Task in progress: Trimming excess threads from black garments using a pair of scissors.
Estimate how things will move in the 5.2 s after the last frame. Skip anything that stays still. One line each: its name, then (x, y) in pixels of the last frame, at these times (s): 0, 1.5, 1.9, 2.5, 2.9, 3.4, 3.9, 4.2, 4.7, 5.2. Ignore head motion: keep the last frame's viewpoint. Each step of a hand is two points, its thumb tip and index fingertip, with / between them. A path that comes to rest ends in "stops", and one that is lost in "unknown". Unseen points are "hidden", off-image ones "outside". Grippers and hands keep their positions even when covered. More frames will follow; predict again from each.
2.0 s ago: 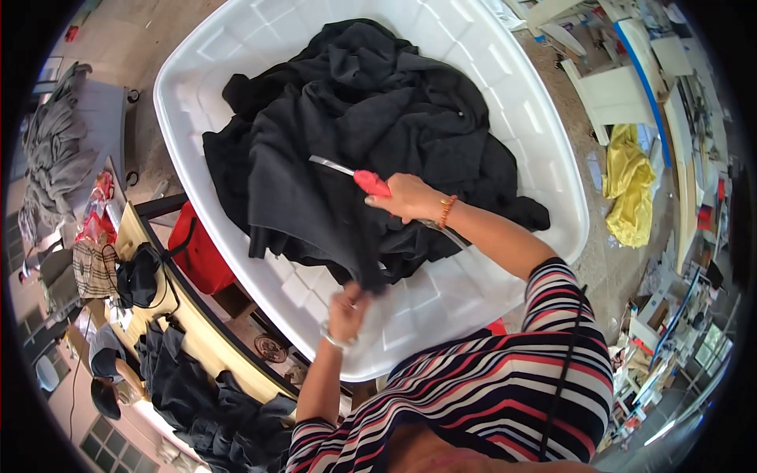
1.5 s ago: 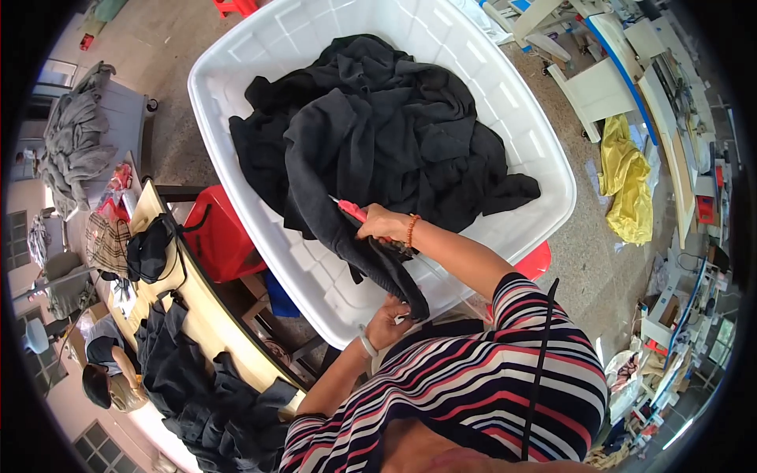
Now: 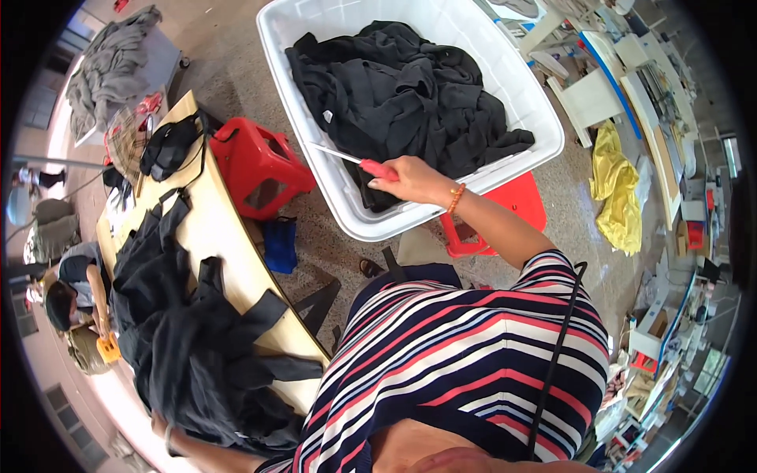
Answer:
red air blow gun with metal nozzle: (374, 168) (475, 114) (475, 116) (471, 116) (474, 121) (454, 121) (439, 105) (417, 80) (451, 118) (442, 88)
black buttoned cardigan: (207, 361) (198, 349) stops
black buttoned cardigan: (367, 101) (388, 77) (391, 76) (408, 49) (389, 96) stops
left hand: (148, 414)/(150, 413) (414, 127)/(411, 124) (412, 114)/(404, 114) (377, 78)/(384, 77) (421, 141)/(407, 136) (414, 157)/(411, 157) (423, 175)/(418, 175) (426, 178)/(418, 178) (428, 176)/(421, 175) (463, 197)/(461, 194)
right hand: (369, 187)/(378, 178) (473, 115)/(480, 122) (471, 117)/(479, 124) (468, 118)/(474, 123) (471, 122)/(477, 129) (455, 126)/(464, 131) (442, 110)/(452, 115) (420, 88)/(430, 92) (456, 124)/(467, 128) (438, 95)/(450, 104)

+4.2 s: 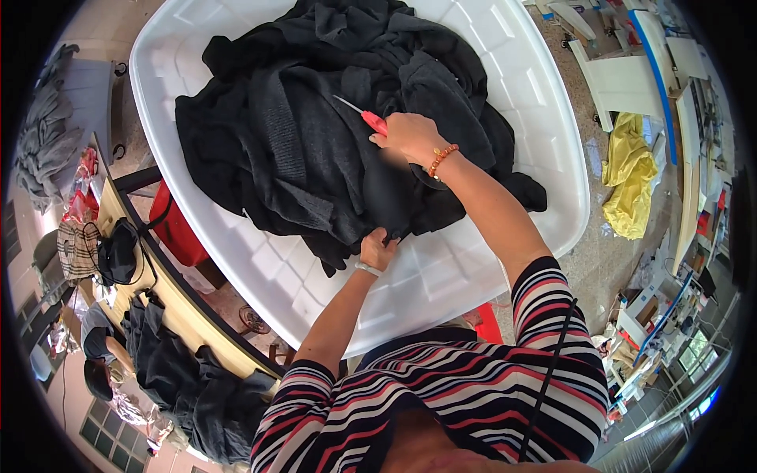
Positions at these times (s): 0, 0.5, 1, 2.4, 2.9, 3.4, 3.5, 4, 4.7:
red air blow gun with metal nozzle: (373, 121) (426, 195) (413, 140) outside (299, 430) (257, 403) (253, 399) (266, 375) (275, 380)
black buttoned cardigan: (325, 148) (328, 147) (331, 160) (339, 342) (213, 430) outside (231, 470) (225, 422) (236, 417)
left hand: (397, 240)/(386, 241) (398, 242)/(389, 242) (434, 294)/(433, 290) (299, 386)/(312, 366) outside outside outside (223, 441)/(218, 450) (228, 465)/(227, 466)
right hand: (377, 141)/(396, 139) (432, 213)/(450, 209) (406, 163)/(427, 166) outside (324, 440)/(307, 428) (279, 413)/(266, 392) (277, 410)/(265, 391) (288, 388)/(278, 369) (298, 393)/(291, 378)

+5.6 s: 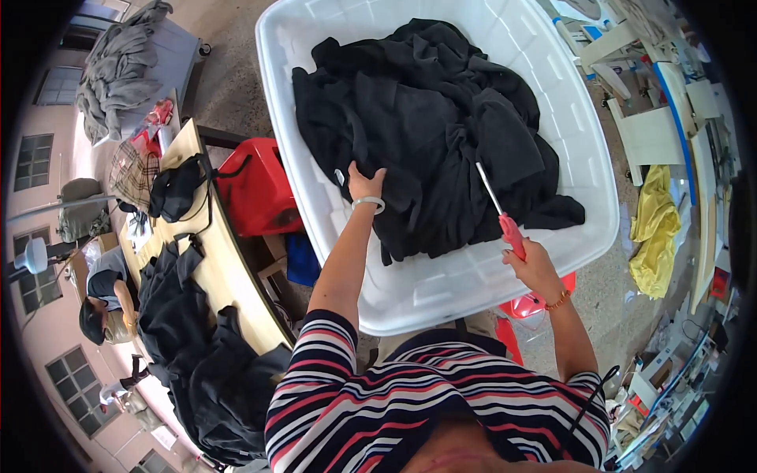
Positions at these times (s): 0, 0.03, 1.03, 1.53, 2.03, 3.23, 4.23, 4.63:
red air blow gun with metal nozzle: (509, 228) (515, 225) (518, 183) (510, 187) (506, 192) (500, 195) (501, 194) (468, 199)
black buttoned cardigan: (396, 148) (407, 143) (421, 135) (434, 102) (431, 119) (425, 158) (430, 138) (403, 137)
left hand: (384, 170)/(360, 160) (383, 168)/(363, 159) (444, 251)/(444, 246) (429, 127)/(404, 98) (386, 207)/(390, 204) (386, 253)/(391, 242) (368, 142)/(347, 128) (405, 153)/(389, 126)
right hand: (504, 256)/(512, 252) (508, 252)/(515, 249) (514, 202)/(514, 200) (508, 207)/(508, 201) (505, 214)/(512, 218) (500, 216)/(507, 218) (503, 214)/(516, 211) (471, 217)/(481, 212)

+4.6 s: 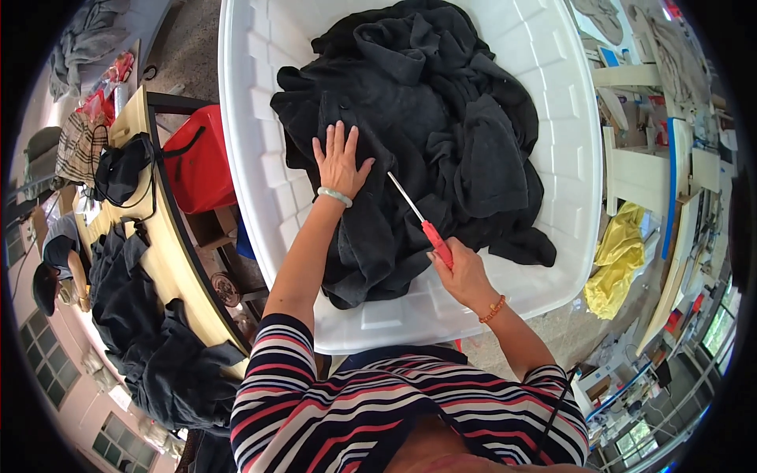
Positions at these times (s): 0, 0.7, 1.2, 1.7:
red air blow gun with metal nozzle: (433, 236) (439, 246) (400, 297) (397, 307)
black buttoned cardigan: (367, 177) (368, 189) (367, 194) (364, 194)
left hand: (369, 160)/(355, 127) (374, 224)/(362, 194) (334, 224)/(324, 210) (338, 256)/(331, 237)
right hand: (432, 259)/(444, 253) (443, 264)/(455, 253) (413, 314)/(423, 304) (410, 323)/(419, 317)

